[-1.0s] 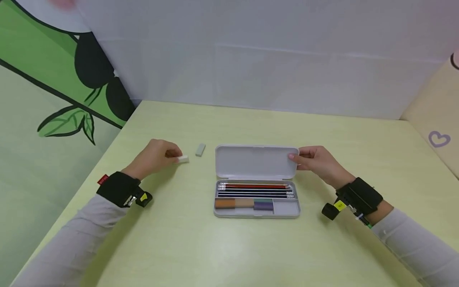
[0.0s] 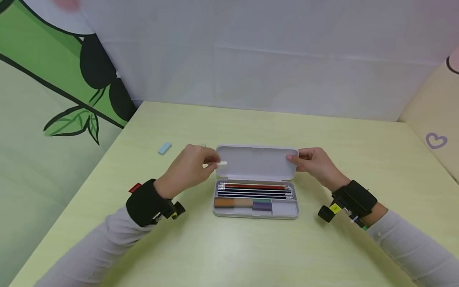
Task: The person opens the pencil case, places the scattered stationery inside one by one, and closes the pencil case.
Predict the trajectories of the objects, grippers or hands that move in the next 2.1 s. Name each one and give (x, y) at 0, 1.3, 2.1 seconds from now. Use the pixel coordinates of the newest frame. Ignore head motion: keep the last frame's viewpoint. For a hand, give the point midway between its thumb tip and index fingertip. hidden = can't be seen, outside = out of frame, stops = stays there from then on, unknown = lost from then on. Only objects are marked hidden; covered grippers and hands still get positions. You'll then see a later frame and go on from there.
white eraser: hidden (279, 206) (276, 218)

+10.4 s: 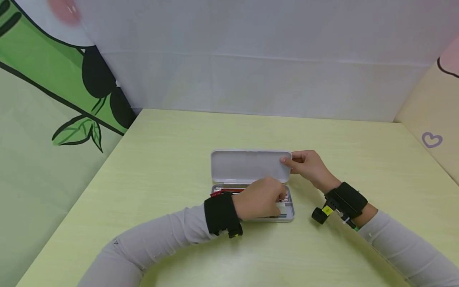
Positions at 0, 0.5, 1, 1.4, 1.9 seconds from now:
left hand: (269, 205) (250, 164) (207, 149) stops
right hand: (274, 160) (273, 160) (274, 157) (275, 151) (273, 150)

